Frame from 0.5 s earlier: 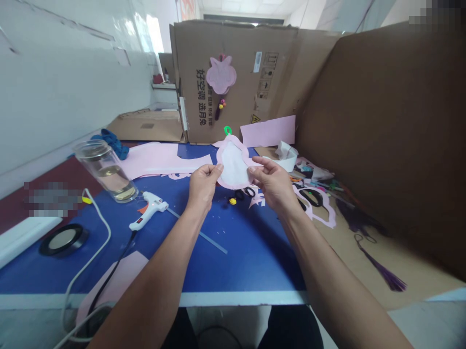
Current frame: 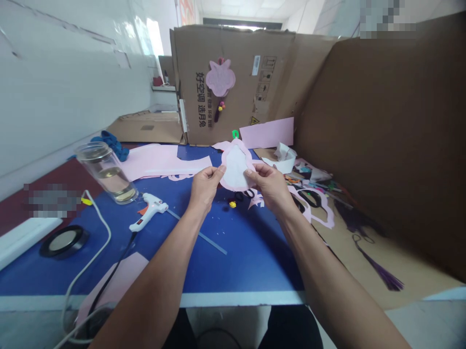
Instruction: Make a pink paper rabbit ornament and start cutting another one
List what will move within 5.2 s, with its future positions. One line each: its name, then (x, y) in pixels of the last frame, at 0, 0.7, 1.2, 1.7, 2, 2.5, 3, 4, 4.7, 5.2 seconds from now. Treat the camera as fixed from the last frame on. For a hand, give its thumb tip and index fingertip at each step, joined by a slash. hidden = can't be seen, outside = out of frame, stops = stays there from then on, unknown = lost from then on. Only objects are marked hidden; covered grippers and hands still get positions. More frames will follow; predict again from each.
pink and white paper ornament with green loop and tassel: (237, 166) (242, 157) (251, 144) (228, 102) (225, 96) (219, 90) (215, 86) stops
left hand: (227, 166)/(223, 178) (222, 162)/(224, 177) (219, 168)/(224, 181) (221, 173)/(226, 187) (223, 175)/(228, 189) (223, 174)/(226, 190) (223, 174)/(225, 191) (224, 175)/(226, 192) (220, 172)/(224, 186) (220, 169)/(224, 181)
right hand: (245, 171)/(246, 169) (253, 164)/(256, 165) (262, 152)/(265, 154) (236, 107)/(241, 110) (231, 100)/(236, 103) (226, 94)/(231, 96) (223, 89)/(228, 89) (228, 91)/(232, 94) (243, 217)/(255, 225) (264, 230)/(270, 248)

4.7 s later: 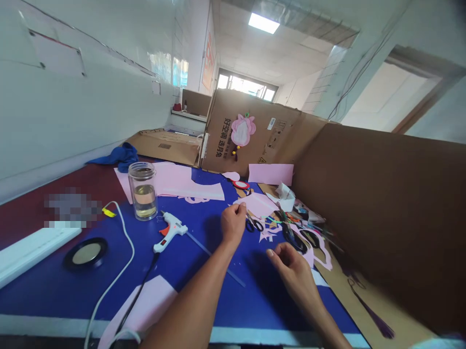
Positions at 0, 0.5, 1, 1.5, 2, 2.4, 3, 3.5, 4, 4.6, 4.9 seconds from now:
right hand: (267, 250)/(275, 259) (285, 265)/(289, 284) (281, 267)/(280, 275) (280, 271)/(273, 267) (273, 273)/(273, 279) (273, 274)/(271, 277) (272, 277)/(268, 277) (256, 214)/(251, 216) (259, 219)/(254, 219) (255, 221)/(257, 218) (254, 223)/(255, 220)

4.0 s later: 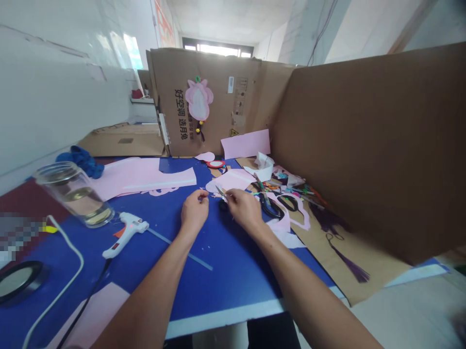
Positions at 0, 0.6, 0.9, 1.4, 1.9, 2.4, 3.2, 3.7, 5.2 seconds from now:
black-handled scissors: (223, 197) (223, 199) (222, 200) (225, 202) (230, 193) (203, 193) (198, 193) (205, 195) (204, 196)
left hand: (205, 199)/(209, 195) (208, 201)/(213, 199) (212, 203)/(216, 201) (210, 202)/(214, 200) (206, 197)/(208, 193) (213, 192)/(213, 195) (206, 194)/(206, 193) (214, 195)/(214, 197) (211, 198)/(212, 197)
right hand: (227, 198)/(224, 199) (226, 201)/(230, 196) (226, 203)/(229, 199) (232, 207)/(232, 202) (231, 196)/(237, 202) (229, 194)/(227, 200) (245, 207)/(238, 201) (236, 200)/(233, 190) (236, 197)/(234, 194)

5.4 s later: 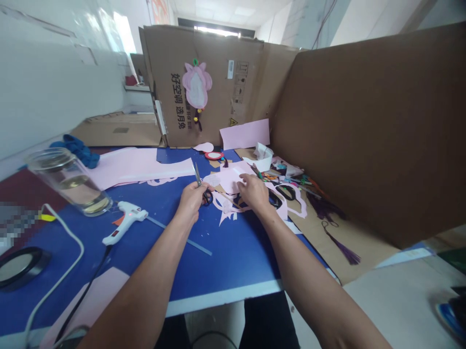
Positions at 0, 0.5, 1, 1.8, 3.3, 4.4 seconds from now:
pink paper sheet with white strip: (233, 175) (231, 177) (229, 179) (227, 180) (256, 154) (238, 162)
right hand: (240, 184)/(239, 178) (241, 185)/(249, 178) (237, 185)/(245, 181) (236, 189)/(241, 178) (262, 157)/(268, 160) (229, 189)/(230, 175)

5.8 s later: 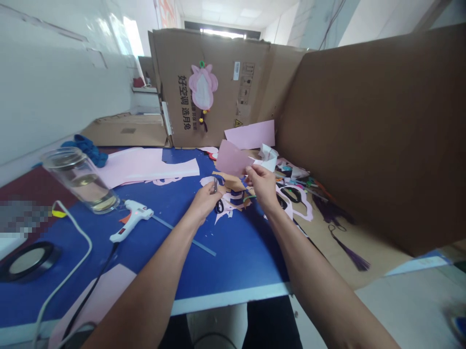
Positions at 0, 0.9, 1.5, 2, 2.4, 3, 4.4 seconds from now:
black-handled scissors: hidden (216, 207) (216, 207) (216, 207) (216, 207) (216, 207) (232, 191)
plain pink paper square: (234, 159) (218, 182) (223, 183) (224, 182) (217, 176) (215, 175) (191, 171)
right hand: (247, 167)/(244, 170) (237, 187)/(235, 175) (239, 178)/(239, 172) (239, 176)/(239, 172) (237, 177)/(237, 174) (233, 184)/(233, 181) (230, 194)/(235, 194)

